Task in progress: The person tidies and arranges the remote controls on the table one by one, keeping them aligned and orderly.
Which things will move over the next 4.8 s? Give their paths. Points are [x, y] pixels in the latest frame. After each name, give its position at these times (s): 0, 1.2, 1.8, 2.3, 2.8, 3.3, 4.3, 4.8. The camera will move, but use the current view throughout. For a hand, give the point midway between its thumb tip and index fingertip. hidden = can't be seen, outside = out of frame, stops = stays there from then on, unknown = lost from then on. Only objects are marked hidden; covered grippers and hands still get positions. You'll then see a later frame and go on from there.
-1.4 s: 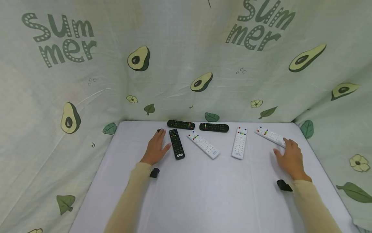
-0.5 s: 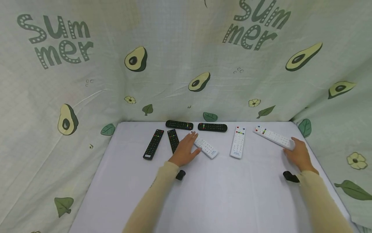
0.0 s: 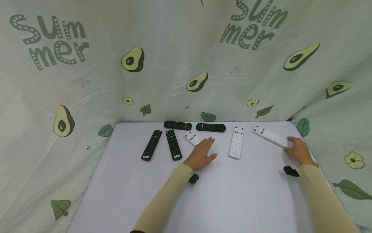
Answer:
white remote control: [271, 137] [272, 139] [272, 143] [271, 144] [272, 149] [274, 154] [254, 150] [239, 153]
right hand: [293, 145] [293, 148] [293, 151] [292, 153] [294, 159] [295, 164] [274, 160] [258, 162]

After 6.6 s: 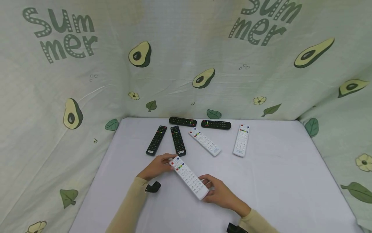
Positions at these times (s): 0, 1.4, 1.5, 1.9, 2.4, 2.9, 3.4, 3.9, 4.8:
white remote control: [189, 177] [164, 183] [163, 184] [159, 185] [157, 186] stops
left hand: [176, 164] [161, 165] [160, 165] [159, 166] [158, 167] [158, 166] [160, 162] [180, 151] [217, 152]
right hand: [202, 192] [170, 200] [169, 200] [164, 202] [160, 206] [161, 206] [182, 193] [213, 177] [255, 152]

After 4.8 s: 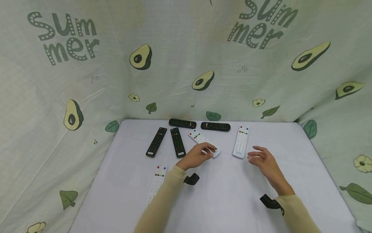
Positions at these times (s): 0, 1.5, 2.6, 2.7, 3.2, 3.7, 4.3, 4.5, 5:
white remote control: [241, 142] [241, 142] [240, 142] [240, 142] [241, 145] [240, 148] [228, 156] [223, 158] [208, 166]
left hand: [216, 153] [237, 160] [238, 155] [238, 154] [239, 158] [235, 163] [223, 171] [217, 173] [202, 181]
right hand: [254, 153] [256, 128] [250, 129] [250, 130] [251, 134] [250, 136] [240, 141] [235, 143] [218, 149]

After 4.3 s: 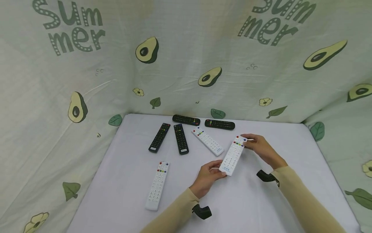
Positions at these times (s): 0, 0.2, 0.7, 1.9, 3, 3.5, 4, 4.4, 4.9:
white remote control: [233, 155] [227, 157] [212, 164] [184, 179] [177, 185] stops
left hand: [227, 170] [221, 172] [205, 180] [178, 194] [178, 184] [191, 160] [196, 143] [194, 136] [195, 134]
right hand: [245, 140] [240, 142] [222, 148] [192, 162] [186, 165] [196, 159] [214, 151] [222, 150] [224, 152]

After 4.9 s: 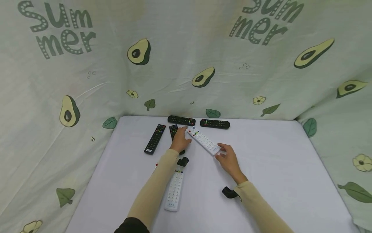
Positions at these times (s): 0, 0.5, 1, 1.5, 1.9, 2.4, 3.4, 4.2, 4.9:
white remote control: [204, 141] [204, 141] [205, 141] [207, 146] [209, 151] [207, 162] [203, 178] [201, 181] [199, 183]
left hand: [190, 134] [192, 135] [192, 135] [194, 137] [197, 141] [198, 150] [199, 163] [199, 165] [199, 167]
right hand: [219, 151] [218, 152] [217, 152] [220, 158] [222, 165] [218, 178] [210, 195] [208, 196] [204, 198]

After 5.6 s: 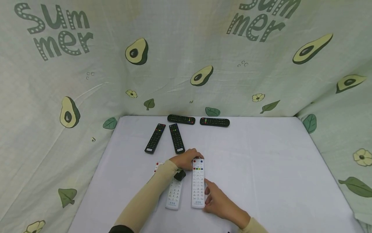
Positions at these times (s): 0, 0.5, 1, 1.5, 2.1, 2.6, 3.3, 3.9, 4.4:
black remote control with rounded ends: [214, 122] [214, 122] [214, 122] [214, 122] [214, 122] [216, 123] [219, 131] [223, 142] [221, 153]
left hand: [200, 167] [200, 158] [204, 137] [203, 129] [205, 125] [206, 125] [207, 130] [210, 137] [212, 144]
right hand: [206, 198] [216, 183] [228, 155] [233, 135] [232, 126] [229, 125] [234, 135] [235, 150] [233, 167]

